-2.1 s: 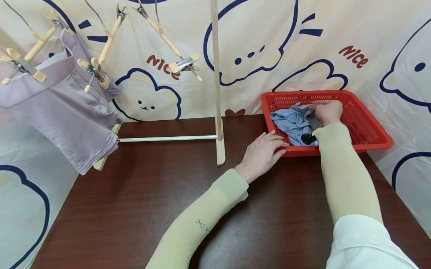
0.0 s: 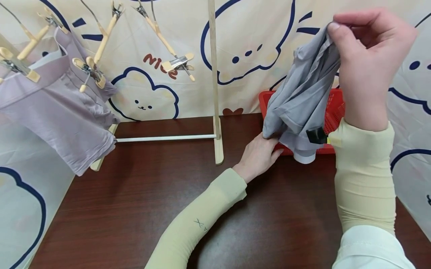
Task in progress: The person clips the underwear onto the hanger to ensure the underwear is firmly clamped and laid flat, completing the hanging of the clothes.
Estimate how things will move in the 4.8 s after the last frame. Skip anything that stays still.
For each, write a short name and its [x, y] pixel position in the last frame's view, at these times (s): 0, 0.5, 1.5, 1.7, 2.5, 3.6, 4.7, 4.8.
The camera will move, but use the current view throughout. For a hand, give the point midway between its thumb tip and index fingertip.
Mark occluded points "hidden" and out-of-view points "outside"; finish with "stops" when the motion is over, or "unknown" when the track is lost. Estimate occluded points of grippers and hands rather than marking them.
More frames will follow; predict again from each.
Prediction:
gray boxer briefs: [302, 101] [291, 110] [234, 142] [221, 153] [219, 157] [245, 150] [226, 145] [230, 145]
left hand: [278, 146] [266, 138] [194, 116] [193, 119] [204, 123] [202, 131] [182, 110] [182, 112]
right hand: [334, 15] [324, 33] [282, 92] [269, 103] [227, 149] [272, 110] [267, 113] [273, 105]

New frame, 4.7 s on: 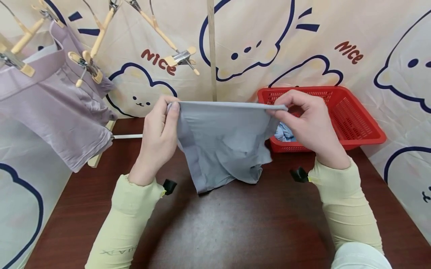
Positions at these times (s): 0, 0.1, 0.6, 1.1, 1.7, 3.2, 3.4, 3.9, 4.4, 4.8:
gray boxer briefs: [224, 142] [228, 142] [232, 144] [230, 135] [226, 133] [224, 198] [224, 198] [225, 198] [224, 190] [221, 184]
left hand: [180, 107] [180, 109] [181, 107] [175, 99] [157, 99] unknown
right hand: [266, 111] [271, 102] [283, 98] [271, 84] [301, 82] [247, 202] [239, 174] [232, 142] [238, 137] [238, 131]

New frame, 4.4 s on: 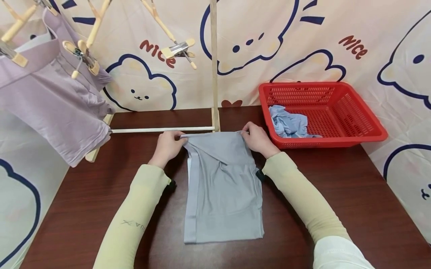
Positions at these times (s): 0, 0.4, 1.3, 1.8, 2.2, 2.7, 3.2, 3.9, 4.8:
gray boxer briefs: [224, 187] [221, 180] [220, 181] [219, 181] [218, 182] [220, 178] [222, 190] stops
left hand: [182, 137] [181, 131] [189, 210] [187, 210] [184, 212] [181, 218] [196, 190] [197, 164] [205, 167]
right hand: [238, 133] [238, 127] [247, 195] [246, 190] [238, 193] [252, 203] [251, 182] [244, 176] [224, 182]

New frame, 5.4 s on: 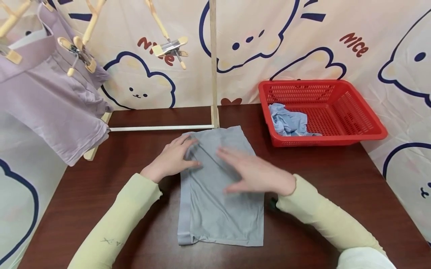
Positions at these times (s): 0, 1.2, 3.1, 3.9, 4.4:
wooden clip hanger: [91, 26] [91, 26] [91, 26] [96, 25] [79, 8]
left hand: [194, 151] [174, 134] [45, 3] [88, 25] [71, 11]
right hand: [216, 173] [208, 40] [203, 39] stops

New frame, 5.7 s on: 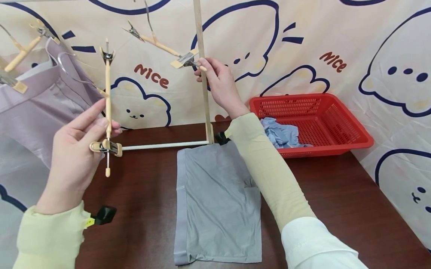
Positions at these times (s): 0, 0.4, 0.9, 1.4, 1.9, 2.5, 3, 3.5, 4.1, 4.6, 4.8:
wooden clip hanger: [108, 105] [118, 117] [134, 129] [149, 146] [157, 171] [161, 189] [163, 194] [165, 197] stops
left hand: [102, 110] [113, 124] [129, 136] [144, 153] [151, 177] [156, 192] [156, 198] [157, 205] [157, 165] stops
right hand: [194, 62] [195, 62] [204, 81] [206, 107] [204, 128] [203, 145] [204, 153] [200, 156] [193, 153] [186, 149] [183, 149]

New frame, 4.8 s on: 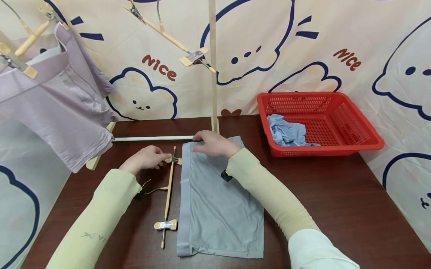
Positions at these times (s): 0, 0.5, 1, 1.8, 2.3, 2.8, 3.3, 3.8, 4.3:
gray boxer briefs: [220, 199] [220, 199] [220, 199] [220, 198] [220, 198] [217, 197] [216, 196] [210, 192] [208, 190]
wooden clip hanger: [169, 191] [170, 190] [169, 186] [169, 185] [172, 185] [174, 185] [175, 184] [173, 180] [172, 179]
left hand: [163, 159] [166, 161] [168, 156] [166, 153] [167, 153] [169, 153] [170, 153] [168, 148] [166, 148]
right hand: [189, 144] [184, 144] [186, 147] [185, 144] [182, 146] [182, 143] [180, 141] [187, 138] [190, 144]

